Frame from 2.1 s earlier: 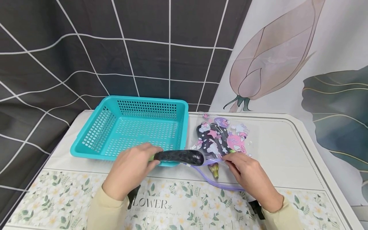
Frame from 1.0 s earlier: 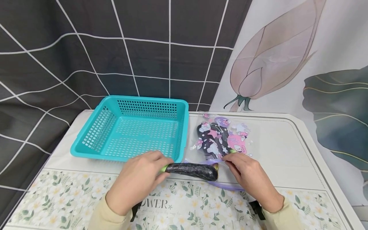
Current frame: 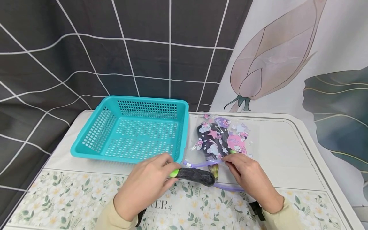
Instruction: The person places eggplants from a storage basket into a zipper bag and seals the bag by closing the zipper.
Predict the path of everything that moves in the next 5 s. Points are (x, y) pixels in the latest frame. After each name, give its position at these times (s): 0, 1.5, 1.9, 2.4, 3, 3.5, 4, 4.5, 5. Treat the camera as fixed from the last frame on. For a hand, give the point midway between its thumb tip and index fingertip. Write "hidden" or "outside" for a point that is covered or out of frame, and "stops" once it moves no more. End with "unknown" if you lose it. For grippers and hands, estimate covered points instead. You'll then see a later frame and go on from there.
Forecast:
dark eggplant with bright green stem: (193, 175) (212, 183) (210, 180) (204, 177) (206, 173) (207, 172) (208, 171) (209, 170) (208, 167)
left hand: (181, 174) (202, 183) (202, 187) (200, 188) (209, 193) (213, 195) (215, 192) (217, 189) (216, 187)

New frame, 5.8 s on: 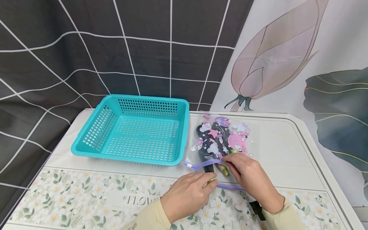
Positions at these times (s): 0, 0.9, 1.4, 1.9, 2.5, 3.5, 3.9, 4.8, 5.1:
dark eggplant with bright green stem: (208, 164) (206, 158) (206, 154) (205, 153) (204, 150) (205, 150) (212, 154) stops
left hand: (217, 187) (219, 184) (217, 179) (217, 179) (219, 183) (214, 181) (203, 167) (201, 166) (205, 167)
right hand: (228, 163) (227, 164) (227, 164) (227, 164) (227, 163) (228, 162) (230, 160) (225, 165) (218, 167)

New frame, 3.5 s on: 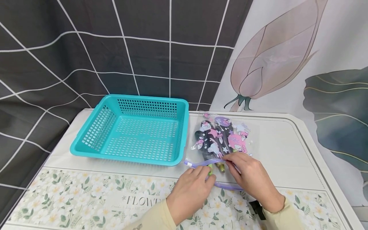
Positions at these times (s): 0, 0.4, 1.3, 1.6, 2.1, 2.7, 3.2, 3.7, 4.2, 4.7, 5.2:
dark eggplant with bright green stem: (204, 151) (211, 154) stops
clear cartoon-print zipper bag: (222, 148) (223, 148) (226, 147) (227, 147) stops
left hand: (213, 181) (203, 167) (201, 166) (204, 167) (207, 171) stops
right hand: (228, 162) (230, 160) (224, 165) (218, 167) (212, 170) (210, 171) (210, 172) (210, 172) (212, 172) stops

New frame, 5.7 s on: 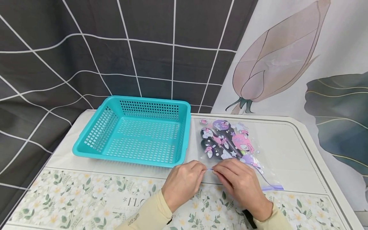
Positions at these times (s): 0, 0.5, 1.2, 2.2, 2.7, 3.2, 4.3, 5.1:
right hand: (217, 171) (217, 171) (218, 170) (219, 170) (220, 169) (222, 169) stops

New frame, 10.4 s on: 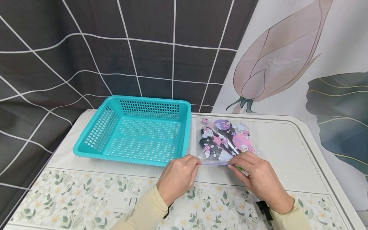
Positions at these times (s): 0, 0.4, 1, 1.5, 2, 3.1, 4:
right hand: (232, 167) (233, 167) (234, 167) (235, 166) (236, 166) (240, 165) (243, 164)

